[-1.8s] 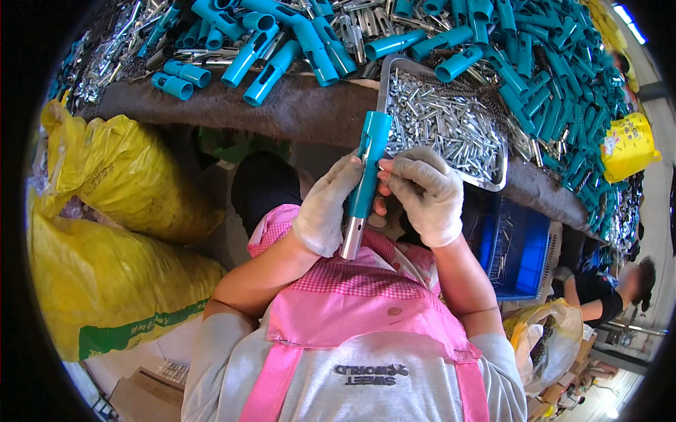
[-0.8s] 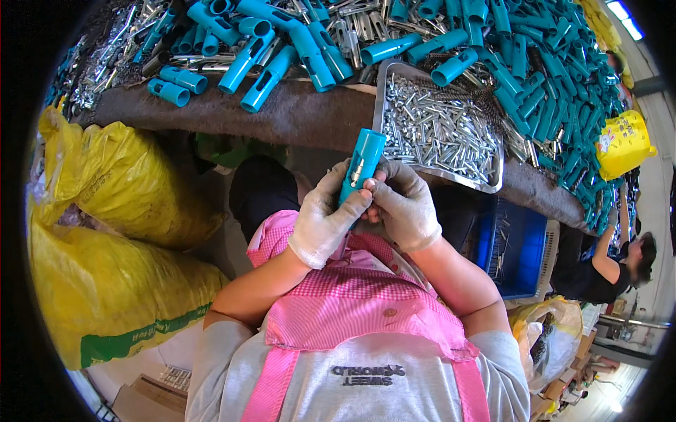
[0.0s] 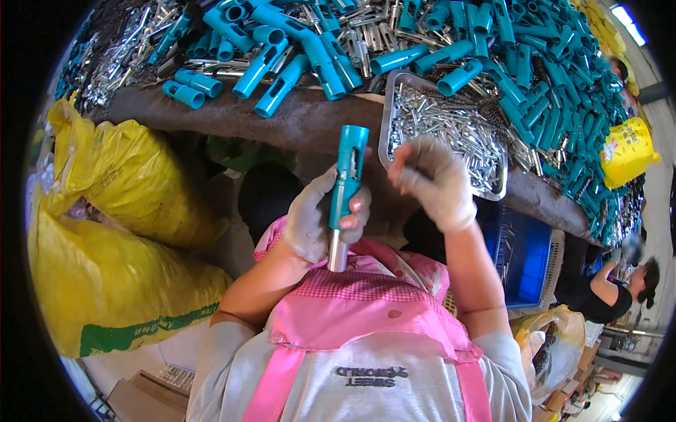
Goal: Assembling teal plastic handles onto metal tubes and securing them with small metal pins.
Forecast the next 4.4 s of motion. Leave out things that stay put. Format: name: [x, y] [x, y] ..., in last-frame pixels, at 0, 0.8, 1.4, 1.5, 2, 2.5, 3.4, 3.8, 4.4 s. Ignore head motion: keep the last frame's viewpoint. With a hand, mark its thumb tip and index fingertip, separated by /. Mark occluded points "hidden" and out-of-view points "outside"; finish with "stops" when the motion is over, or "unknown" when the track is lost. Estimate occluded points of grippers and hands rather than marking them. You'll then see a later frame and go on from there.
teal slotted sleeve with metal tube: [346, 184] [378, 204] [300, 169] [257, 156] [289, 171] [314, 150] [355, 208] [358, 206] [369, 223]
black sleeve with white lettering: hidden hidden hidden hidden outside [389, 23] [375, 189] [377, 190] [387, 212]
left hand: [332, 166]/[361, 163] [370, 193]/[403, 208] [279, 175]/[307, 157] [238, 164]/[260, 140] [277, 172]/[302, 170] [311, 168]/[311, 159] [380, 215]/[366, 181] [389, 216]/[373, 186] [395, 233]/[391, 197]
right hand: [397, 169]/[398, 160] [394, 208]/[386, 201] [327, 238]/[325, 209] [302, 208]/[303, 174] outside [404, 25]/[391, 5] [443, 117]/[442, 107] [478, 139]/[475, 123] [491, 129]/[485, 122]

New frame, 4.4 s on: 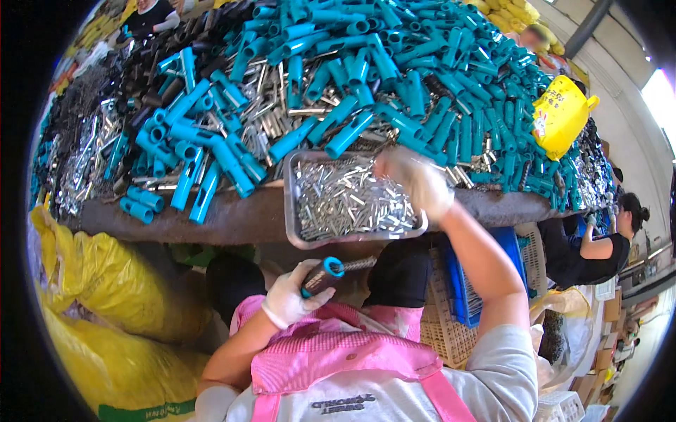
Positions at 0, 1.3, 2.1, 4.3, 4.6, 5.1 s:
teal slotted sleeve with metal tube: [307, 291] [308, 325] [303, 341] hidden [300, 338] [284, 354]
black sleeve with white lettering: [320, 277] [326, 315] [321, 333] [330, 339] [321, 331] [325, 339]
coil spring: [359, 264] [366, 301] hidden hidden hidden hidden
teal pistol-grip handle: hidden [389, 273] [395, 288] [368, 310] [365, 319] [368, 311]
left hand: [332, 294]/[321, 264] [333, 334]/[332, 309] [323, 350]/[326, 327] [327, 357]/[341, 347] [315, 340]/[316, 324] [319, 356]/[334, 340]
right hand: [390, 174]/[385, 169] [394, 293]/[386, 272] [403, 310]/[392, 287] [372, 317]/[363, 319] [368, 340]/[356, 321] [371, 319]/[358, 320]

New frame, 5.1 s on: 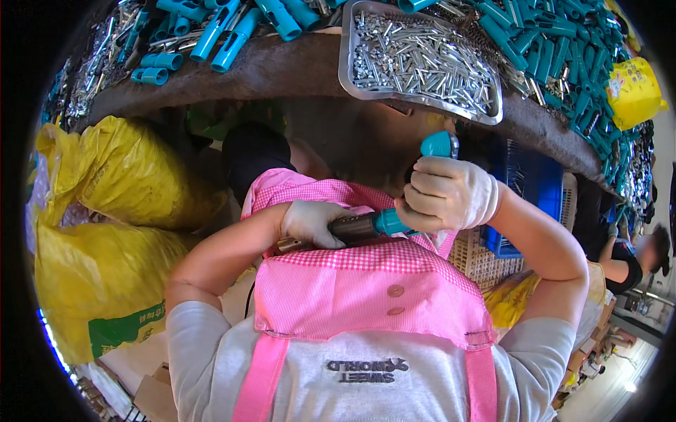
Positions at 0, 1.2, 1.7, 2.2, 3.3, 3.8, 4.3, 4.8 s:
teal slotted sleeve with metal tube: [301, 241] hidden [293, 203] [309, 192] [312, 186] [313, 184] [337, 69] [367, 123]
black sleeve with white lettering: [353, 228] [361, 237] [361, 208] [365, 191] [360, 172] [380, 192] [391, 120] [363, 164]
teal pistol-grip handle: [418, 198] [422, 213] [415, 211] [436, 193] [430, 169] [443, 197] [432, 172] [363, 199]
left hand: [342, 248]/[362, 231] [346, 258]/[365, 250] [340, 212]/[350, 194] [348, 202]/[358, 175] [362, 196]/[364, 167] [353, 192]/[367, 174] [354, 57]/[373, 38] [370, 102]/[382, 91]
right hand: [419, 210]/[405, 206] [419, 217]/[405, 215] [404, 224]/[398, 218] [468, 185]/[461, 164] [486, 151]/[466, 123] [473, 115]/[489, 68] [453, 177]/[405, 140] [557, 90]/[564, 91]

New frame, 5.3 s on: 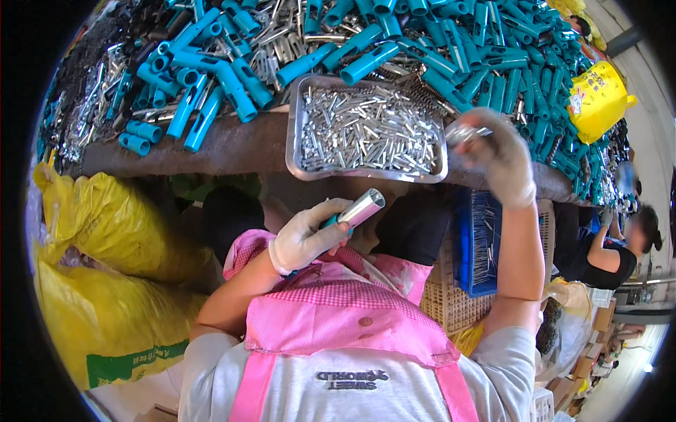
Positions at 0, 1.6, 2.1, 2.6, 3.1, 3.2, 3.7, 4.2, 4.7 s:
teal slotted sleeve with metal tube: [334, 222] [305, 239] [302, 239] [301, 240] [287, 247] [254, 225] [288, 220] hidden hidden
black sleeve with white lettering: hidden hidden hidden hidden hidden [280, 256] [318, 235] [343, 257] [338, 253]
teal pistol-grip handle: hidden [205, 238] [202, 236] [213, 248] [234, 259] [311, 280] [356, 258] [347, 264] [340, 257]
short metal nozzle: [465, 134] [358, 232] [362, 229] [357, 221] [344, 197] [185, 145] hidden hidden hidden
left hand: [344, 227]/[356, 211] [312, 247]/[315, 226] [304, 246]/[308, 223] [313, 246]/[312, 226] [300, 244]/[294, 213] [224, 204]/[229, 166] [259, 188]/[263, 186] [335, 251]/[335, 251] [328, 238]/[329, 238]
right hand: [467, 143]/[460, 124] [366, 241]/[351, 217] [363, 229]/[354, 213] [360, 220]/[357, 214] [338, 244]/[341, 198] [310, 303]/[308, 232] [348, 279]/[355, 250] [349, 278]/[351, 255] [343, 267]/[346, 248]

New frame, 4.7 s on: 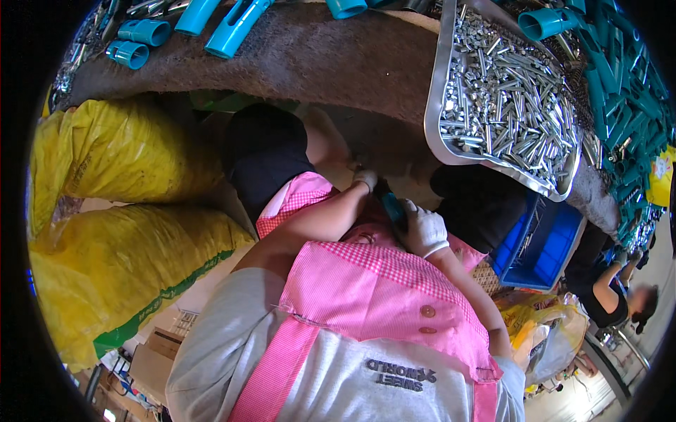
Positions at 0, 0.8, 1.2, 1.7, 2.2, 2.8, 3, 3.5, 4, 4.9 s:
teal slotted sleeve with metal tube: hidden hidden hidden [487, 307] [424, 300] [392, 294] [385, 304] hidden hidden hidden
black sleeve with white lettering: [383, 191] hidden hidden [469, 290] hidden hidden hidden hidden hidden hidden
teal pistol-grip handle: [395, 210] hidden hidden [458, 279] hidden hidden hidden hidden hidden hidden
left hand: [371, 165]/[370, 165] [391, 153]/[384, 150] [387, 151]/[379, 146] [314, 139]/[317, 134] [321, 102]/[328, 101] [327, 115]/[325, 114] [328, 120]/[325, 118] [330, 136]/[327, 132] [370, 156]/[373, 152] [581, 165]/[584, 155]
right hand: [397, 222]/[404, 200] [379, 189]/[385, 185] [382, 190]/[383, 188] [479, 341]/[490, 318] [398, 338]/[400, 340] [399, 295]/[398, 296] [397, 298]/[396, 298] [390, 293]/[388, 290] [426, 302]/[426, 295] [603, 152]/[612, 149]

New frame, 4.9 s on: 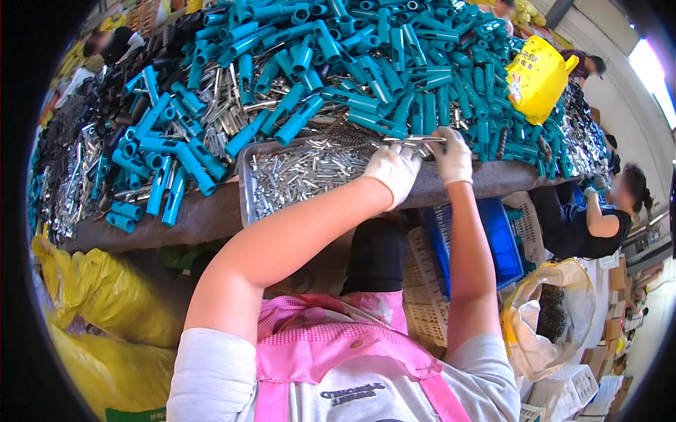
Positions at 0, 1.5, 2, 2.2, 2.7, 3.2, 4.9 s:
slotted metal tube: [420, 140] [344, 262] [300, 247] [344, 261] [335, 272] [337, 264] [345, 266]
left hand: [405, 173]/[406, 164] [329, 258]/[332, 245] [332, 274]/[338, 255] [341, 294]/[350, 262] [330, 268]/[339, 255] [333, 259]/[343, 247] [340, 260]/[347, 251]
right hand: [433, 145]/[437, 135] [368, 282]/[368, 260] [351, 274]/[344, 239] [361, 245]/[353, 227] [442, 171]/[447, 163] [471, 170]/[476, 163] [457, 238]/[455, 236]

